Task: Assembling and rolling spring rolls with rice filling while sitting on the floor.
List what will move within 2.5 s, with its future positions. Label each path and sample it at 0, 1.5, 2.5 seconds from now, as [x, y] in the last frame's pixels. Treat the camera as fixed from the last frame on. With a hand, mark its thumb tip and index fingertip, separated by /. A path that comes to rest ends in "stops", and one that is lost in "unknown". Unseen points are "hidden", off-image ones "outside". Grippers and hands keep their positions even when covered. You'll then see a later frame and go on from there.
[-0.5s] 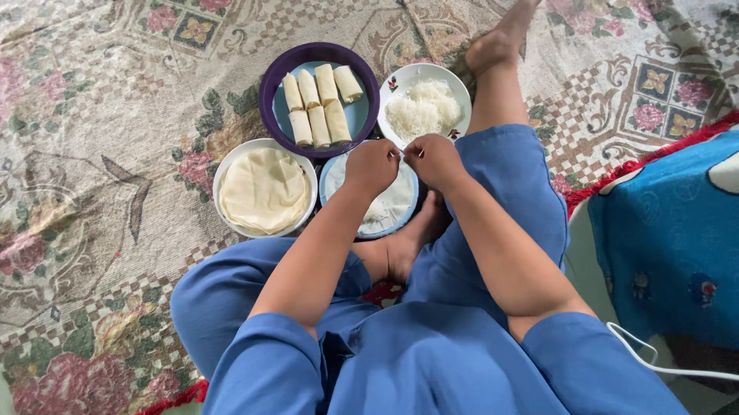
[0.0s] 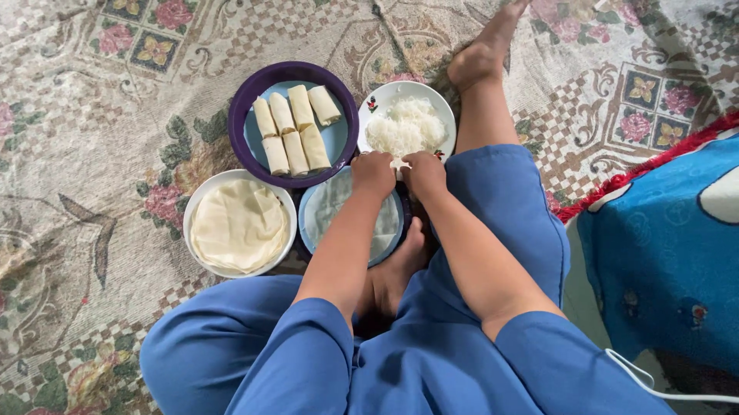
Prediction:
left hand: [393, 167]/[390, 164] [385, 164]/[390, 162] [334, 260]/[342, 242]
right hand: [404, 168]/[404, 159] [394, 172]/[391, 164] [360, 254]/[353, 235]

